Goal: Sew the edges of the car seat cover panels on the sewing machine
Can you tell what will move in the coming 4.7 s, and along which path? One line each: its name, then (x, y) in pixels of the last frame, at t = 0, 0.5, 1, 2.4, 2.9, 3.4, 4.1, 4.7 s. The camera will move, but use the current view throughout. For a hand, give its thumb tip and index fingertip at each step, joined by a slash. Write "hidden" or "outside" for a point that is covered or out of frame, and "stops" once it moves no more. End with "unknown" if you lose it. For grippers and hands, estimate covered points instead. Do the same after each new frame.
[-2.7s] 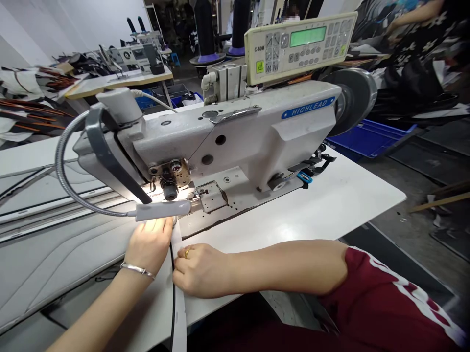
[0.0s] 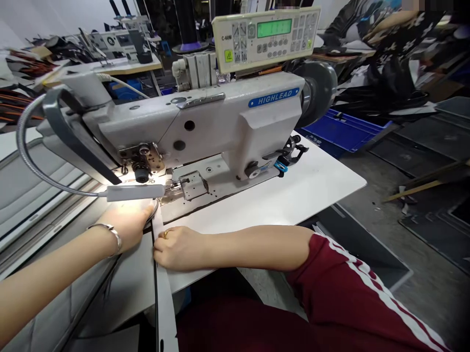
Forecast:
grey car seat cover: (51, 240) (46, 249) outside hidden outside outside (13, 345) (39, 294)
long light grey edging strip: (163, 284) (166, 287) (151, 313) outside outside outside outside (168, 328)
left hand: (131, 227)/(152, 208) (147, 220)/(154, 208) (158, 215)/(156, 211) unknown
right hand: (165, 249)/(167, 256) (163, 252)/(163, 256) (158, 262)/(152, 253) unknown

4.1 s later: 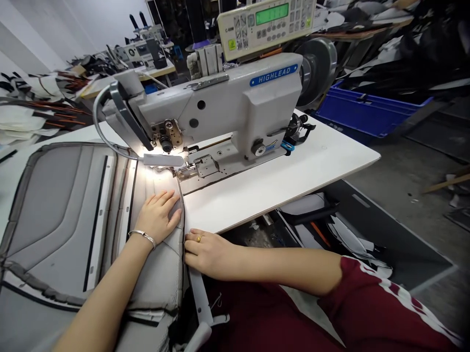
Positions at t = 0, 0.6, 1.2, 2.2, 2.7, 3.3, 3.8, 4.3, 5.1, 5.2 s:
grey car seat cover: (92, 254) (104, 226) (105, 210) (96, 231) (97, 229) (97, 227) (99, 236) (100, 234) (109, 210) (109, 208)
long light grey edging strip: (196, 279) (189, 247) (189, 226) (179, 213) (177, 198) (181, 221) (184, 219) hidden hidden hidden
left hand: (178, 208)/(179, 198) (172, 194)/(179, 193) (170, 185)/(175, 184) (203, 315)/(200, 283) unknown
right hand: (185, 256)/(190, 259) (185, 239)/(190, 241) (182, 231)/(185, 224) (152, 273)/(161, 269) (159, 238)/(160, 228) (183, 269)/(182, 267) (184, 255)/(175, 248) (187, 252)/(190, 251) (187, 228)/(193, 232) (187, 228)/(193, 231)

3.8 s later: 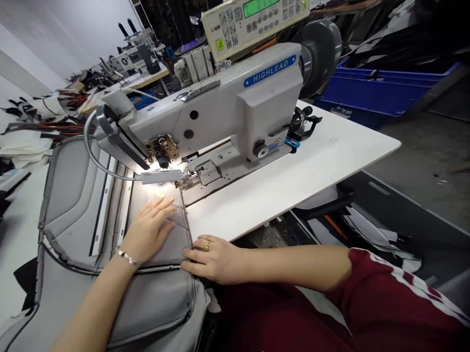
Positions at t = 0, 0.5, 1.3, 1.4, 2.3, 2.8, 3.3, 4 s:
grey car seat cover: (107, 264) (108, 260) (115, 233) (115, 230) (113, 228) (114, 215) stops
left hand: (176, 228)/(179, 220) (181, 222)/(180, 212) (181, 200)/(176, 203) (180, 199)/(176, 206) (177, 213)/(178, 210) (176, 199)/(175, 200) (175, 201)/(177, 200) (180, 223)/(185, 211)
right hand: (194, 271)/(184, 265) (196, 268)/(200, 267) (195, 243)/(201, 246) (194, 242)/(201, 245) (195, 232)/(196, 227) (192, 213)/(192, 213) (182, 211)/(182, 210) (189, 208)/(183, 208)

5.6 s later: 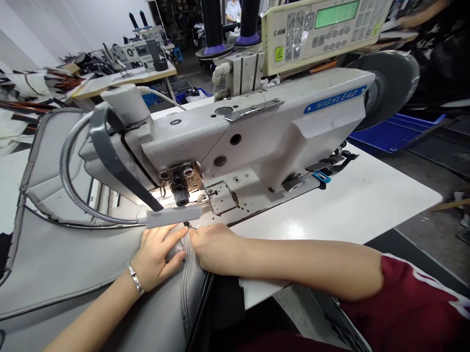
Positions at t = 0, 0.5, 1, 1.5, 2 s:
grey car seat cover: (88, 249) (98, 242) (94, 239) (88, 243) (74, 263)
left hand: (180, 249)/(186, 230) (177, 236)/(183, 218) (173, 225)/(176, 225) (172, 228)/(177, 227) (173, 225)/(176, 222)
right hand: (199, 250)/(196, 246) (197, 239)/(193, 232) (188, 228)/(187, 226) (193, 229)/(191, 229) (194, 223)/(186, 225)

